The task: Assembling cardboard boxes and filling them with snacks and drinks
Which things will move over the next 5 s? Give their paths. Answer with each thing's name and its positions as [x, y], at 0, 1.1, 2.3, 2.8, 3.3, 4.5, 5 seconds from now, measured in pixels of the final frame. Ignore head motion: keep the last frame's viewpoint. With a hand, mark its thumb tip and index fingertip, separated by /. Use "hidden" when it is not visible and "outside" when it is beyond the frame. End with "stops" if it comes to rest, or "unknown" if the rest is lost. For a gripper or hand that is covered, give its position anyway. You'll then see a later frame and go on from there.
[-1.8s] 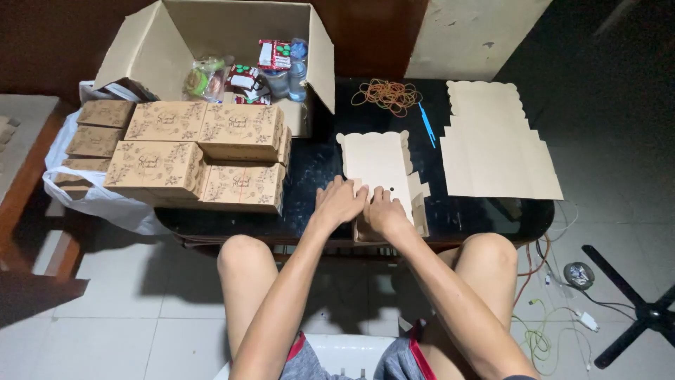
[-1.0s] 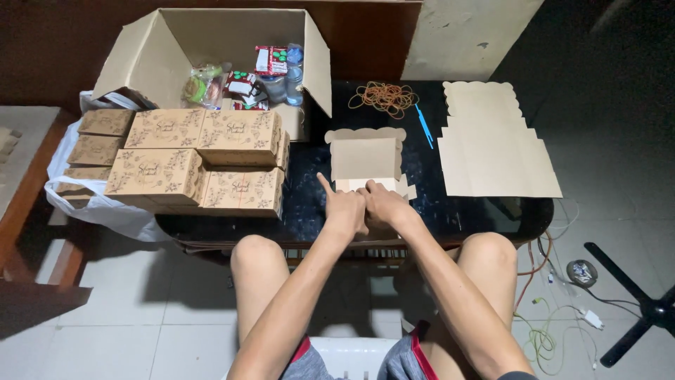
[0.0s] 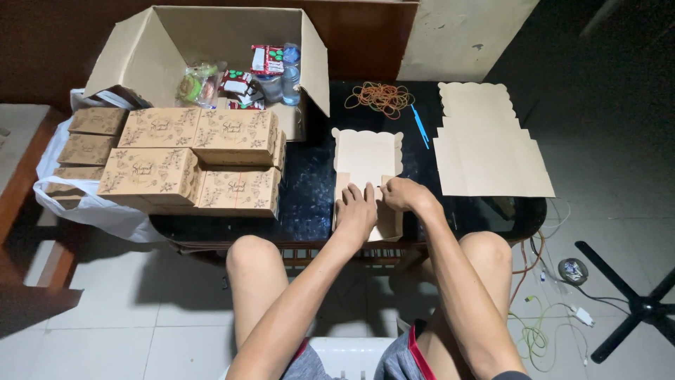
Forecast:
brown cardboard snack box with scalloped lid: [368, 186] [367, 185] [359, 181] [360, 181] [353, 180] [339, 180] [336, 179]
left hand: [375, 222]/[366, 185] [381, 222]/[379, 197] [363, 219]/[360, 194] [376, 219]/[369, 223] [366, 202]/[359, 208] [366, 187]/[368, 187] [361, 185]/[365, 186]
right hand: [384, 192]/[388, 197] [396, 198]/[398, 194] [383, 190]/[379, 182] [375, 187]/[375, 189] [375, 170]/[386, 161] [363, 184]/[374, 189] [366, 188]/[368, 193]

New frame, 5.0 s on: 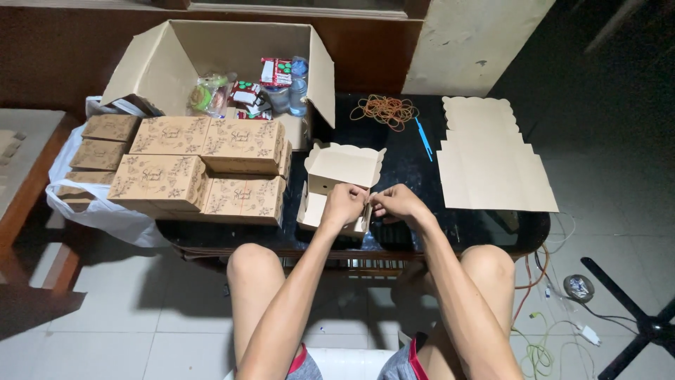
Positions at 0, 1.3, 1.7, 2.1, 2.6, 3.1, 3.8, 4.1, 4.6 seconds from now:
brown cardboard snack box with scalloped lid: [341, 189] [337, 191] [338, 192] [339, 191] [341, 188] [354, 200] [361, 197] [365, 194] [368, 197]
left hand: [364, 196]/[368, 196] [364, 195]/[366, 197] [363, 195]/[367, 195] [363, 198]/[366, 198] [364, 201]/[365, 198] [323, 209]/[314, 199] [340, 213]/[327, 197] [340, 213]/[332, 198] [339, 212]/[335, 199]
right hand: [370, 198]/[371, 204] [367, 197]/[370, 203] [368, 199]/[369, 201] [377, 200]/[376, 202] [370, 196]/[374, 193] [389, 192]/[387, 190] [347, 215]/[343, 207] [347, 200]/[348, 196] [339, 206]/[339, 214]

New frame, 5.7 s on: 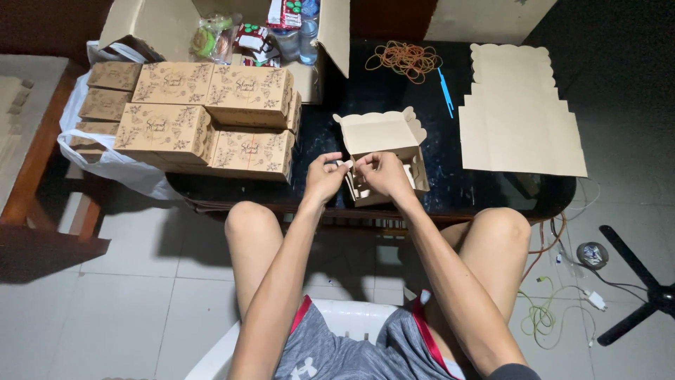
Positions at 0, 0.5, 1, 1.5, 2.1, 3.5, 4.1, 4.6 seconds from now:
brown cardboard snack box with scalloped lid: [383, 155] [383, 154] [383, 153] [383, 159] [381, 146] [361, 157] [358, 164] [330, 168]
left hand: [348, 168]/[342, 155] [344, 169]/[341, 156] [347, 170]/[341, 157] [355, 163]/[346, 156] [351, 166]/[349, 156] [316, 140]/[327, 123] [327, 141]/[333, 124] [364, 153]/[370, 144]
right hand: [358, 168]/[354, 168] [357, 169]/[352, 169] [356, 170]/[352, 170] [357, 172]/[354, 172] [358, 170]/[360, 171] [412, 127]/[404, 113] [393, 135]/[390, 129] [375, 154]/[371, 149]

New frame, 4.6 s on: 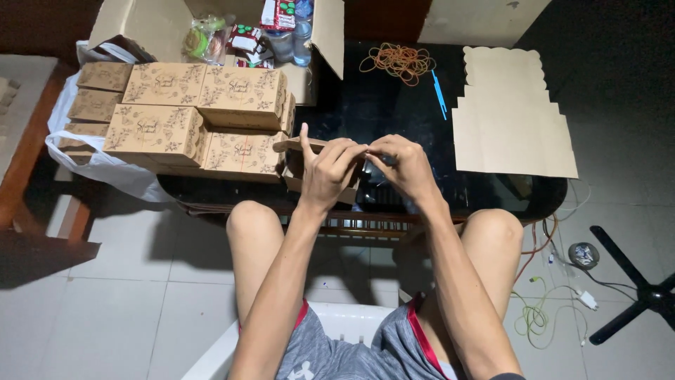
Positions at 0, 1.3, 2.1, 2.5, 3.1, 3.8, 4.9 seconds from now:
brown cardboard snack box with scalloped lid: [325, 171] [357, 168] [358, 170] [356, 168] [349, 175] [333, 174] [369, 178]
left hand: [359, 156]/[365, 147] [337, 139]/[322, 134] [321, 138]/[328, 118] [325, 135]/[325, 125] [365, 158]/[348, 130] [352, 162]/[354, 124] [324, 137]/[324, 121]
right hand: [370, 157]/[365, 152] [392, 134]/[401, 134] [412, 137]/[388, 117] [394, 131]/[400, 111] [384, 142]/[382, 132] [370, 175]/[365, 175] [398, 124]/[396, 118]

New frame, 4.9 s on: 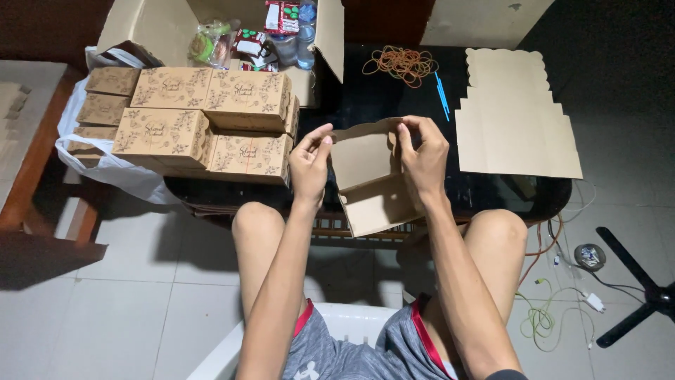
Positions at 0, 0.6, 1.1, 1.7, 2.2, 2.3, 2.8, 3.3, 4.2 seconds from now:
brown cardboard snack box with scalloped lid: [372, 179] [375, 174] [383, 188] [383, 183] [383, 173] [380, 173] [369, 167] [366, 170] [357, 165]
left hand: [329, 139]/[328, 123] [338, 139]/[339, 135] [366, 151]/[366, 144] [357, 163]/[348, 151] [361, 157]/[348, 138] [357, 155]/[340, 136] [338, 153]/[331, 120] [331, 152]/[333, 128] [365, 149]/[365, 144]
right hand: [401, 126]/[399, 120] [395, 126]/[410, 106] [371, 153]/[374, 145] [383, 148]/[382, 141] [414, 142]/[415, 113] [416, 146]/[421, 115] [411, 141]/[409, 121] [405, 147]/[408, 131] [401, 144]/[406, 143]

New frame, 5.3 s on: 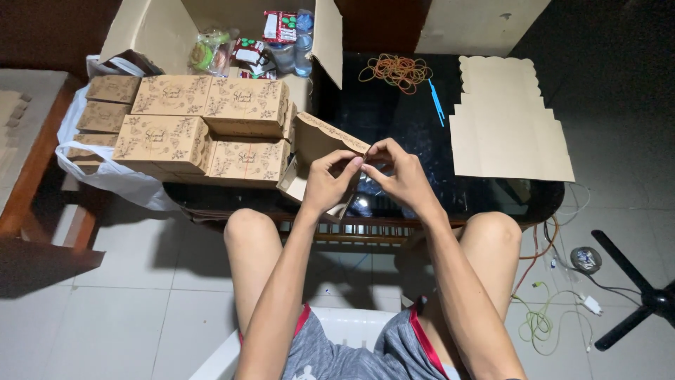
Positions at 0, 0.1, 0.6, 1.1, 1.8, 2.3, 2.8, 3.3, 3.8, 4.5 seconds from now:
brown cardboard snack box with scalloped lid: [322, 170] [322, 170] [319, 176] [320, 176] [319, 175] [320, 172] [317, 173] [333, 179] [356, 175] [390, 171]
left hand: [362, 158]/[364, 158] [360, 158]/[364, 157] [358, 158]/[358, 158] [360, 158]/[359, 159] [357, 160]/[359, 158] [361, 163]/[363, 163] [353, 164]/[351, 144] [345, 154]/[352, 148] [328, 149]/[335, 142] [348, 153]/[352, 138]
right hand: [362, 170]/[368, 155] [362, 169]/[369, 154] [363, 164]/[368, 154] [373, 158]/[370, 157] [368, 163]/[363, 158] [363, 162]/[365, 156] [356, 171]/[361, 154] [374, 161]/[374, 154] [398, 147]/[395, 142] [359, 152]/[360, 149]

